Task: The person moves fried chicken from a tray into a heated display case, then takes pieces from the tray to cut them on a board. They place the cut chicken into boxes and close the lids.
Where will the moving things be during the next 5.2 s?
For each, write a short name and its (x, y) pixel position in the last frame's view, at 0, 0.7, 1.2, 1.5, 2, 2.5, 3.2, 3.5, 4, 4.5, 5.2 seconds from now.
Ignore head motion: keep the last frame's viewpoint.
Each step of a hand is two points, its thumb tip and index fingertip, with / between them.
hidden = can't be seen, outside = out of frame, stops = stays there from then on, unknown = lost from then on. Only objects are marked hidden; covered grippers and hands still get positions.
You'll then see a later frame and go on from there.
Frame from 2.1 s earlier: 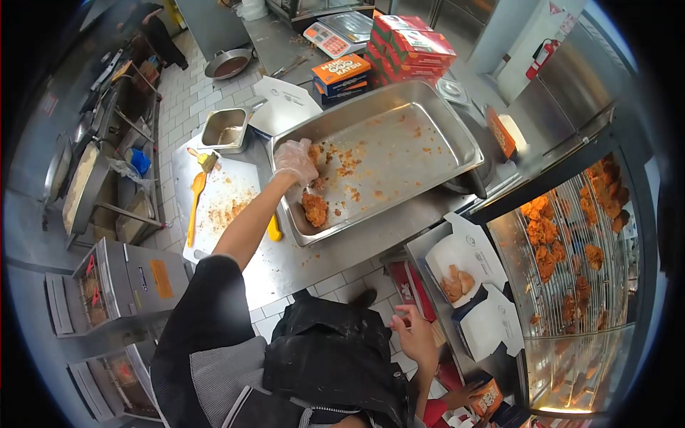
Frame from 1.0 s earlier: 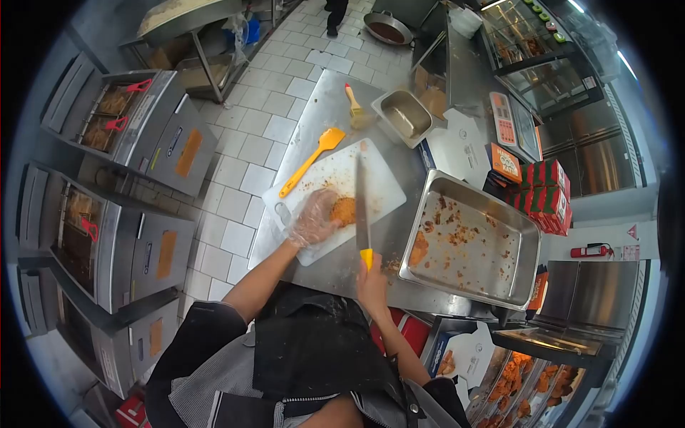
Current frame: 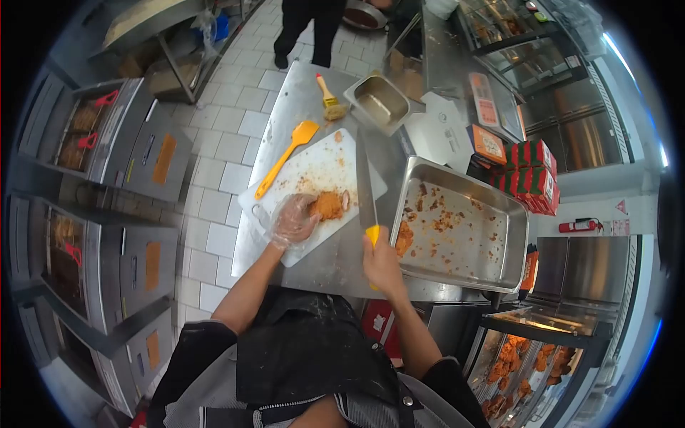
fried chicken piece: (327, 205) (321, 206) (324, 206) (344, 208) (378, 196) (418, 292) (444, 368) stops
yellow-handled knife: (367, 201) (336, 208) (342, 219) (364, 232) (362, 217) stops
orange and blue takeout box with white interior: (439, 134) (439, 134) (439, 134) (439, 134) (439, 134) (439, 134) (439, 134) (439, 134) (439, 134) (431, 131) (421, 134)
left hand: (317, 215)/(315, 198) (309, 211)/(311, 200) (310, 213)/(313, 203) (345, 212)/(349, 204) (394, 184)/(402, 187) (449, 364)/(451, 357) (430, 373)/(454, 332) (413, 373)/(424, 352) (420, 113)/(424, 106) (460, 79)/(460, 74) (428, 121)/(428, 111)
right hand: (365, 240)/(375, 235) (344, 252)/(354, 239) (341, 263)/(353, 254) (352, 254)/(367, 247) (390, 354)/(390, 350) (406, 373)/(405, 368) (388, 364)/(384, 365) (340, 386)/(346, 381) (335, 383)/(341, 377) (461, 130)/(467, 120) (440, 137)/(442, 132)

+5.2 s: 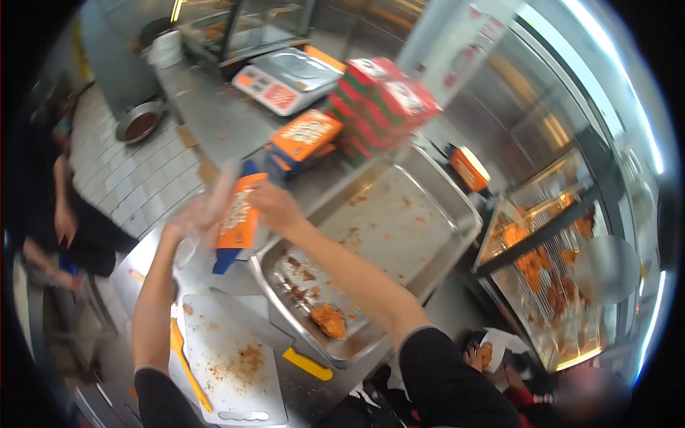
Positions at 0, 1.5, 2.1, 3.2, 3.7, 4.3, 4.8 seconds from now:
fried chicken piece: (329, 320) (225, 346) (254, 373) (259, 370) (260, 358) (403, 365) (497, 347)
yellow-handled knife: (280, 346) (282, 348) (299, 366) (257, 359) (254, 364) (308, 354) (314, 360)
orange and blue takeout box with white interior: (240, 216) (248, 202) stops
left hand: (223, 212)/(218, 193) (250, 353)/(240, 346) (261, 380)/(233, 372) (263, 379)/(250, 373) (256, 374)/(249, 369) (250, 352)/(244, 333) (499, 349)/(492, 341)
right hand: (250, 207)/(245, 201) (310, 380)/(304, 366) (329, 392)/(330, 379) (284, 379)/(282, 364) (281, 384)/(281, 368) (315, 391)/(316, 367) (437, 411)/(438, 406)

